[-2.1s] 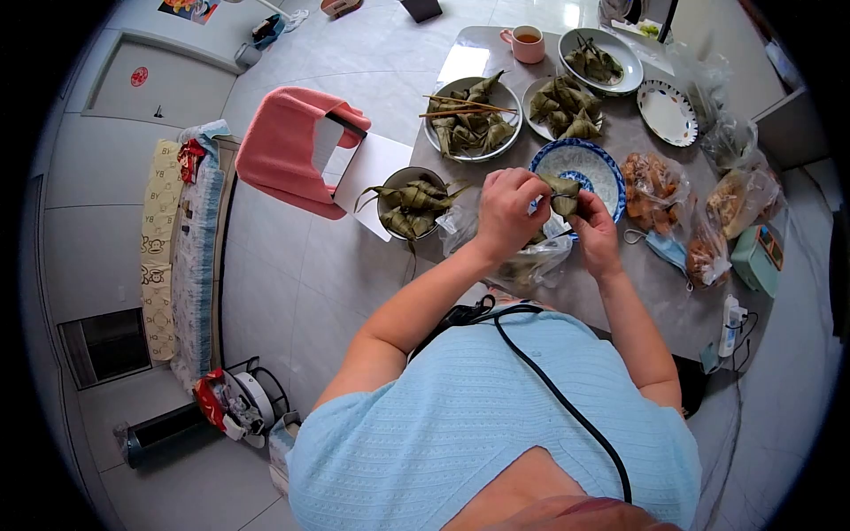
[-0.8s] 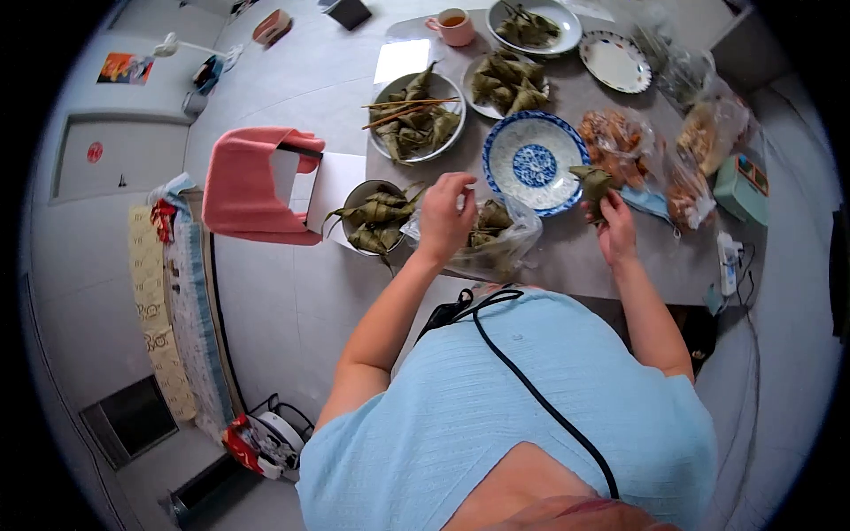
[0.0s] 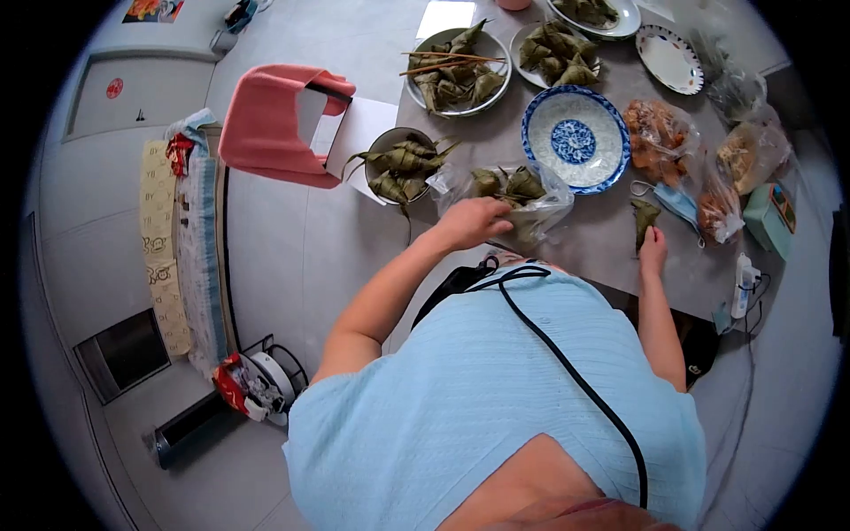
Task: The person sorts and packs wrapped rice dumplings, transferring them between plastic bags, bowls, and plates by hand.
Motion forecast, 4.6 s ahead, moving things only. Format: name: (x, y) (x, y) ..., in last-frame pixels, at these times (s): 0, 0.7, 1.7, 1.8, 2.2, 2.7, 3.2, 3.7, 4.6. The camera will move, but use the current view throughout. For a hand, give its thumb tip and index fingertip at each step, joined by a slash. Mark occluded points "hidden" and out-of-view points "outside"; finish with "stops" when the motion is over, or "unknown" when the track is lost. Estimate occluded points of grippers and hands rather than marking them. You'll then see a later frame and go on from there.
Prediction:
blue and white patterned bowl: (575, 139) (575, 139) (575, 139) (575, 139) (575, 139) (575, 139) (575, 139) (572, 140) (538, 134)
leaf-wrapped rice dumpling: hidden hidden hidden hidden hidden (413, 159) (413, 156) (487, 124) (529, 141)
left hand: (505, 226)/(508, 211) (483, 248)/(490, 239) (500, 227)/(504, 197) (500, 225)/(503, 196) (502, 252)/(518, 231) (469, 225)/(467, 213) (403, 164)/(405, 153) (492, 137)/(479, 127) (405, 165)/(409, 144)
right hand: (650, 228)/(652, 226) (570, 245)/(569, 241) (560, 246)/(560, 237) (558, 249)/(558, 240) (561, 231)/(557, 222) (551, 231)/(550, 225) (572, 220)/(570, 203) (595, 184)/(594, 175) (570, 172)/(568, 166)

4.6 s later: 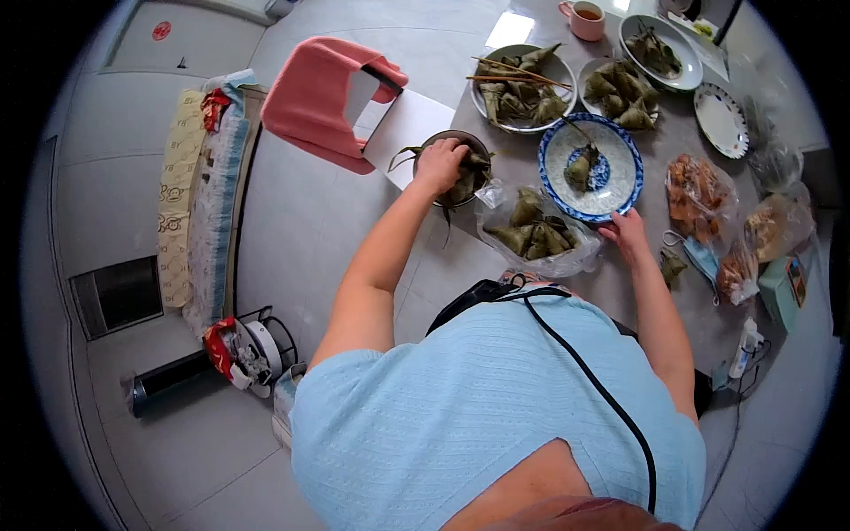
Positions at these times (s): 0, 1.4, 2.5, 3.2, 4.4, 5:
leaf-wrapped rice dumpling: (467, 161) (607, 171) stops
leaf-wrapped rice dumpling: (435, 160) (435, 160) (433, 160) (573, 157) stops
leaf-wrapped rice dumpling: hidden hidden (436, 189) (436, 189) (584, 188) (601, 199)
left hand: (457, 170)/(465, 149) (560, 142)/(556, 136) (425, 160)/(429, 154) (551, 165)/(551, 158) (594, 187)/(579, 176) (461, 195)/(454, 178)
right hand: (613, 211)/(611, 205) (636, 286)/(633, 278) (626, 273)/(622, 265) (633, 290)/(630, 283) (626, 272)/(623, 265) (634, 283)/(630, 277)

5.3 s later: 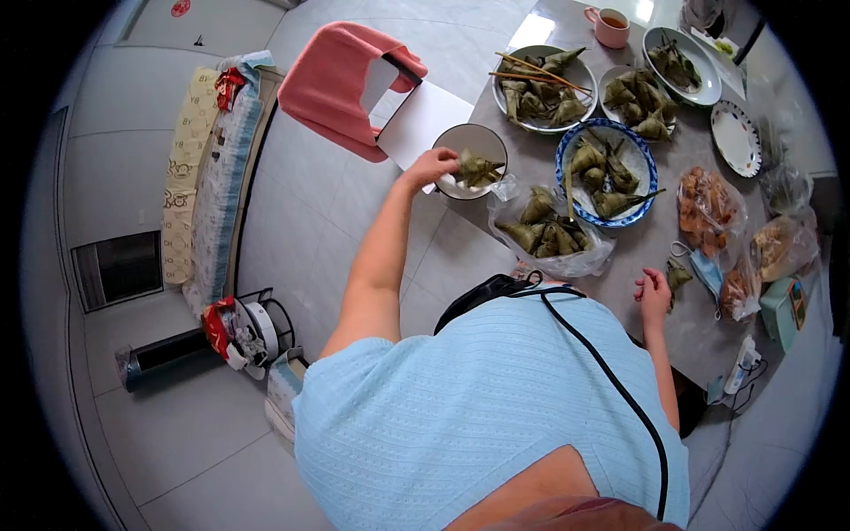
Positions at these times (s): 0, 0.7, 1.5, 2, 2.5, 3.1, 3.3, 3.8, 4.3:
leaf-wrapped rice dumpling: (470, 166) (483, 144) (633, 158) (612, 144) stops
leaf-wrapped rice dumpling: hidden (487, 170) (487, 170) (487, 170) (488, 170) (462, 155) (460, 156) (460, 153) (473, 139)
left hand: (457, 166)/(455, 161) (480, 148)/(477, 141) (626, 162)/(628, 145) (591, 161)/(581, 148) (472, 172)/(484, 160) (458, 153)/(460, 148) (453, 150)/(459, 148) (448, 140)/(456, 147) (471, 141)/(466, 130)
right hand: (647, 278)/(643, 270) (643, 286)/(640, 279) (649, 317)/(647, 311) (649, 304)/(646, 297) (639, 288)/(634, 281) stops

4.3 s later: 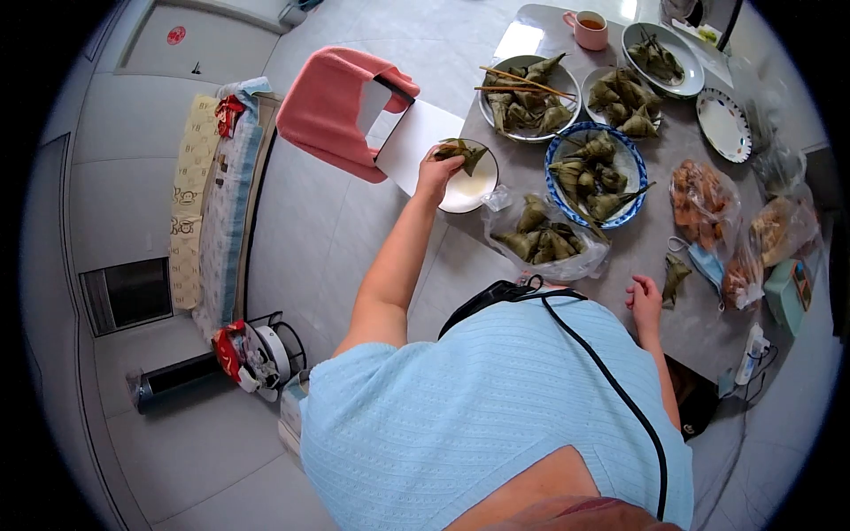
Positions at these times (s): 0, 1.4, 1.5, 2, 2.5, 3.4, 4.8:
leaf-wrapped rice dumpling: (461, 154) (596, 163) (595, 157) hidden hidden hidden hidden
clear plastic bag of dumplings: (778, 169) (778, 169) (778, 169) (778, 169) (778, 169) (776, 184) (775, 140)
left hand: (460, 156)/(455, 146) (596, 175)/(587, 146) (590, 165)/(583, 145) (589, 166)/(591, 167) (591, 182)/(592, 163) (607, 212)/(611, 193) (652, 168)/(656, 150)
right hand: (636, 284)/(633, 278) (625, 259)/(621, 250) (627, 267)/(623, 259) (621, 249)/(618, 241) (769, 219)/(769, 210) (755, 218)/(755, 217) (771, 156)/(767, 156)

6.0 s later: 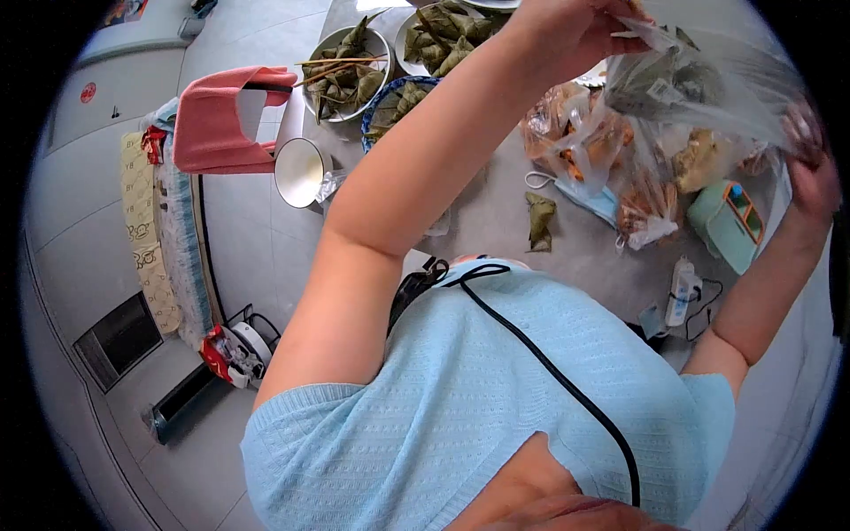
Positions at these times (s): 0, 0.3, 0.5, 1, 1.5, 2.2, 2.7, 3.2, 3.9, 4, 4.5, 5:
clear plastic bag of dumplings: (677, 86) (594, 224) (522, 262) (492, 255) (505, 260) (498, 250) (502, 242) (502, 259) (503, 250) (503, 251) (500, 256) (491, 270)
leaf-wrapped rice dumpling: hidden hidden hidden hidden hidden hidden hidden hidden hidden hidden (403, 176) (403, 153)
left hand: (624, 1)/outside (490, 203)/(485, 179) (447, 238)/(447, 218) (448, 258)/(449, 247) (475, 253)/(470, 238) (457, 260)/(465, 247) (468, 231)/(466, 227) (467, 277)/(482, 270) (459, 271)/(477, 263) (458, 272)/(476, 263) (461, 292)/(477, 281) (397, 161)/(395, 137)

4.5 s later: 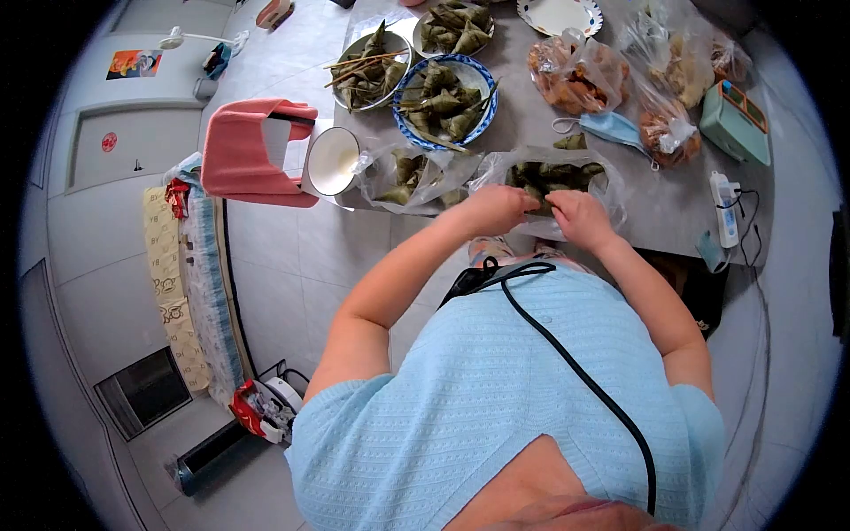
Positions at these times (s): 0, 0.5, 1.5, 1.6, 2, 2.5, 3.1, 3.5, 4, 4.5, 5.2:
clear plastic bag of dumplings: (550, 183) (543, 187) (560, 188) (563, 189) (555, 189) (559, 195) (564, 198) (571, 198) (574, 201) (587, 188) (600, 163)
leaf-wrapped rice dumpling: (444, 104) (438, 103) (607, 205) (602, 209) (602, 209) (602, 209) hidden hidden hidden hidden hidden
left hand: (520, 218)/(534, 206) (433, 114)/(428, 95) (595, 218)/(591, 207) (566, 223)/(558, 217) (529, 193)/(535, 187) (538, 203)/(551, 190) (500, 210)/(517, 157) (516, 221)/(532, 186) (516, 203)/(524, 193) (530, 201)/(529, 189) (449, 101)/(452, 86)
right hand: (558, 210)/(551, 198) (575, 228)/(567, 216) (634, 190)/(631, 190) (637, 193)/(634, 194) (629, 198)/(626, 197) (630, 216)/(625, 209) (667, 213)/(652, 183) (654, 217)/(650, 193) (648, 225)/(644, 201) (686, 151)/(684, 127) (694, 182)/(703, 155)

